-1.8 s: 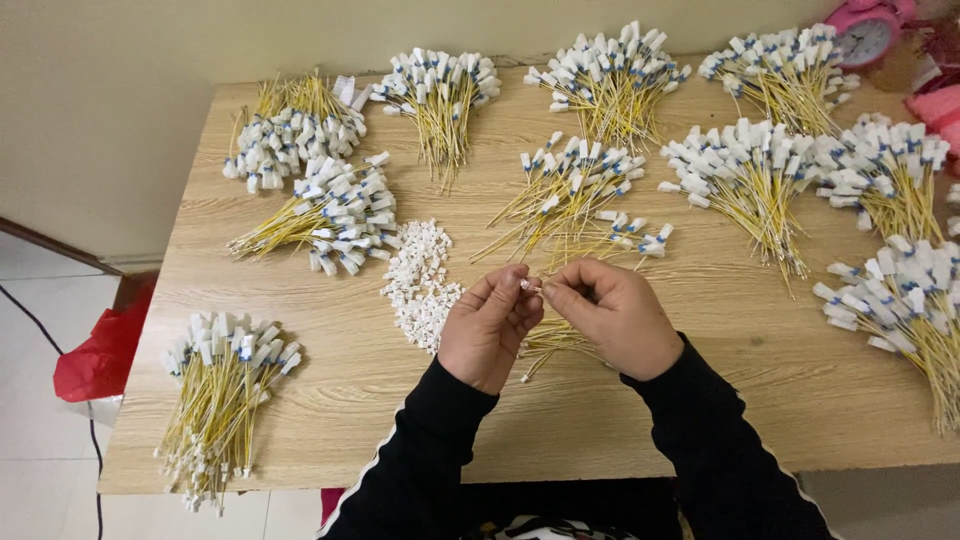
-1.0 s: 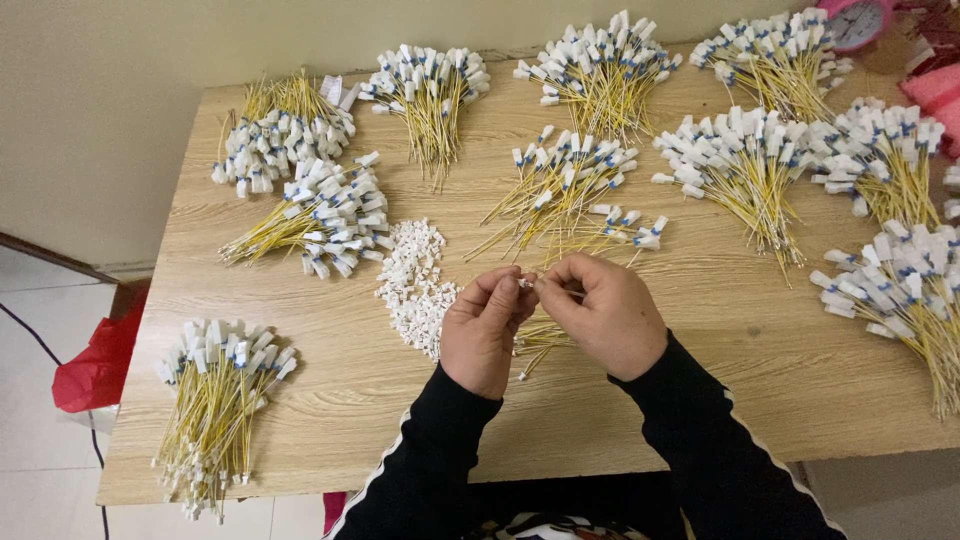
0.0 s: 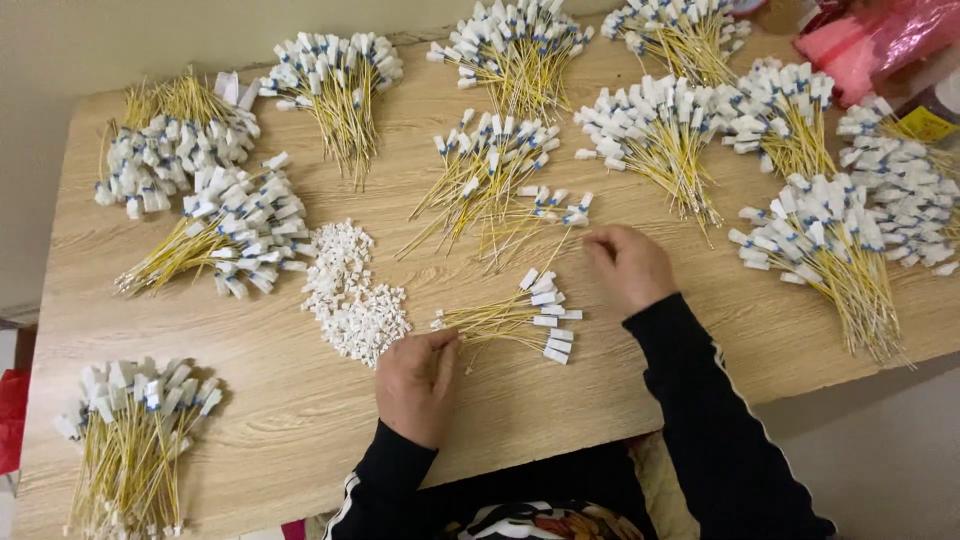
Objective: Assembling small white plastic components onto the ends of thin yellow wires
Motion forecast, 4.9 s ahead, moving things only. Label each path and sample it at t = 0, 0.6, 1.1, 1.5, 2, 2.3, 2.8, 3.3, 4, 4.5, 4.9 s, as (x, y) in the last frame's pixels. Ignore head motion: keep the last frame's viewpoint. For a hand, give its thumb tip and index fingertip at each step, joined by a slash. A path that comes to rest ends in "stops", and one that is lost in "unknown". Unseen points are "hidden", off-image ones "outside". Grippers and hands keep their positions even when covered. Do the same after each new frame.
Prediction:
yellow wire with white and blue connector: hidden (543, 221) (515, 279) (529, 270) (471, 298) (471, 291) (475, 293) (475, 291) (469, 292) stops
left hand: (455, 342)/(457, 338) (467, 341)/(470, 332) (522, 284)/(511, 236) (451, 308)/(458, 308) (468, 305)/(472, 305) (453, 294)/(466, 289) (462, 295)/(466, 290) (461, 293)/(462, 283) (457, 293)/(466, 292) (452, 296)/(457, 298) (433, 293)/(458, 296)
right hand: (590, 247)/(586, 239) (571, 221)/(575, 213) (539, 277)/(526, 265) (589, 259)/(591, 236) (476, 301)/(473, 299) (485, 294)/(485, 296) (487, 293)/(482, 297) (489, 290)/(486, 303) (474, 298)/(474, 293) (474, 301)/(472, 301) (479, 298)/(475, 301)

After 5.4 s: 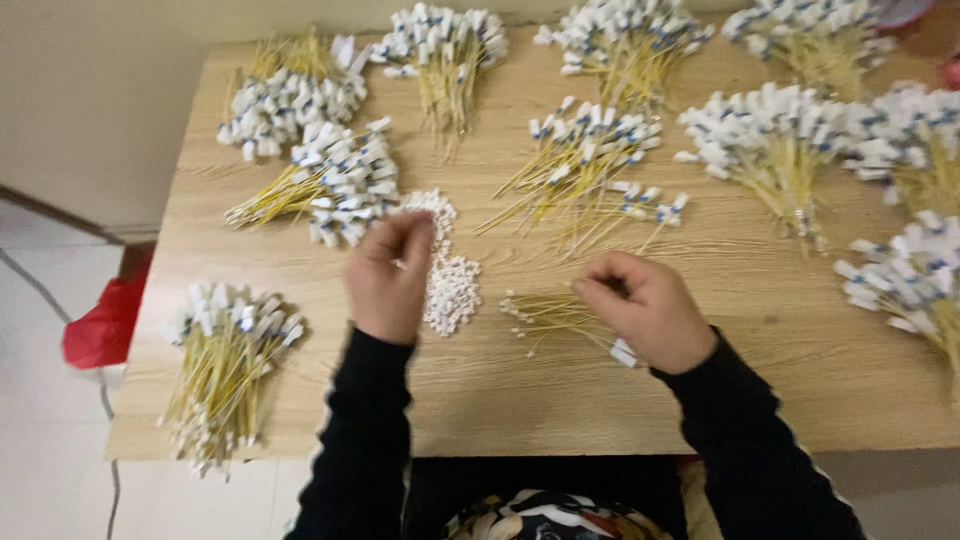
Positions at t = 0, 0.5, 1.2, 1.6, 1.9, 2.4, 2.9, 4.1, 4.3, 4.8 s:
yellow wire with white and blue connector: (574, 285) (567, 289) (561, 292) (553, 288) (550, 288) (554, 289) (554, 287) (557, 291) (576, 304) (587, 304)
left hand: (427, 226)/(427, 219) (482, 278)/(471, 260) (473, 267)/(469, 261) (493, 267)/(489, 258) (522, 269)/(530, 249) (526, 280)/(539, 275) (526, 282)/(539, 273) (541, 290)/(544, 282) (528, 307)/(526, 297) (534, 306)/(536, 299)
right hand: (581, 285)/(578, 284) (577, 294)/(574, 293) (569, 295)/(566, 295) (564, 293)/(561, 294) (560, 293)/(557, 296) (565, 297)/(566, 298) (565, 293)/(566, 301) (564, 294)/(566, 300) (658, 247)/(656, 240) (659, 200)/(667, 191)

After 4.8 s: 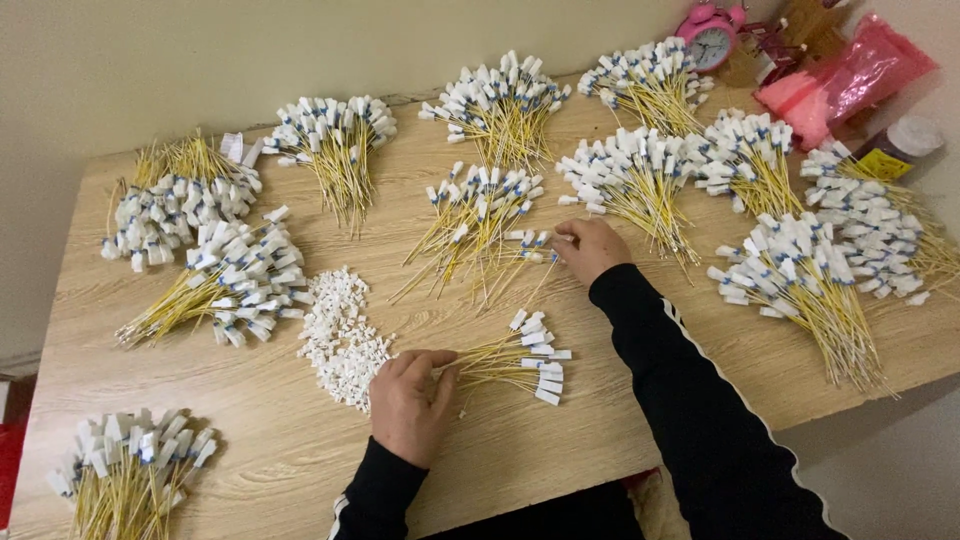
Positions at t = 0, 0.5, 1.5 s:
yellow wire with white and blue connector: (545, 274) (502, 335) (400, 386)
left hand: (453, 366)/(454, 359) (533, 330)/(520, 291) (449, 351)/(451, 342)
right hand: (553, 242)/(559, 233) (535, 287)/(544, 257) (459, 345)/(456, 340)

